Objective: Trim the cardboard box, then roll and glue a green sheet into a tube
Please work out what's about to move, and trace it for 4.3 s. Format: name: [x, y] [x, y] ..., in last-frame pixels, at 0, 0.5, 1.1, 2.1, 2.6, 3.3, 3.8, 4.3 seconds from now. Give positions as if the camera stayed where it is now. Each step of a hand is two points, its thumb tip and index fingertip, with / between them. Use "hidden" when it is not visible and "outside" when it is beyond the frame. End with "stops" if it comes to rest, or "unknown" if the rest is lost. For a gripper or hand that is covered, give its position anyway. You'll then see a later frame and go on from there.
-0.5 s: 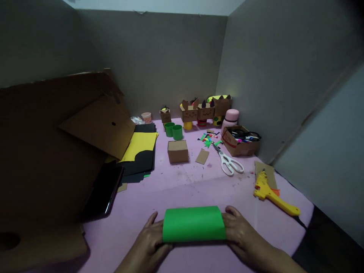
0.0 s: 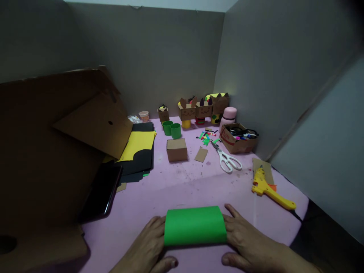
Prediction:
green paper tube: [195, 226] [194, 228] [195, 224] [188, 198] [194, 193] [196, 201] [204, 192] [217, 174]
left hand: [175, 261]/[186, 228] [176, 264]/[192, 227] [165, 250]/[181, 232] [171, 207]/[176, 204] [162, 204]/[166, 197] [169, 200]/[176, 201] [146, 194]/[158, 187] [172, 235]/[178, 216]
right hand: [223, 269]/[204, 241] [217, 267]/[204, 241] [225, 254]/[208, 240] [203, 201]/[200, 200] [208, 188]/[203, 189] [211, 197]/[204, 194] [220, 193]/[213, 189] [238, 179]/[232, 173]

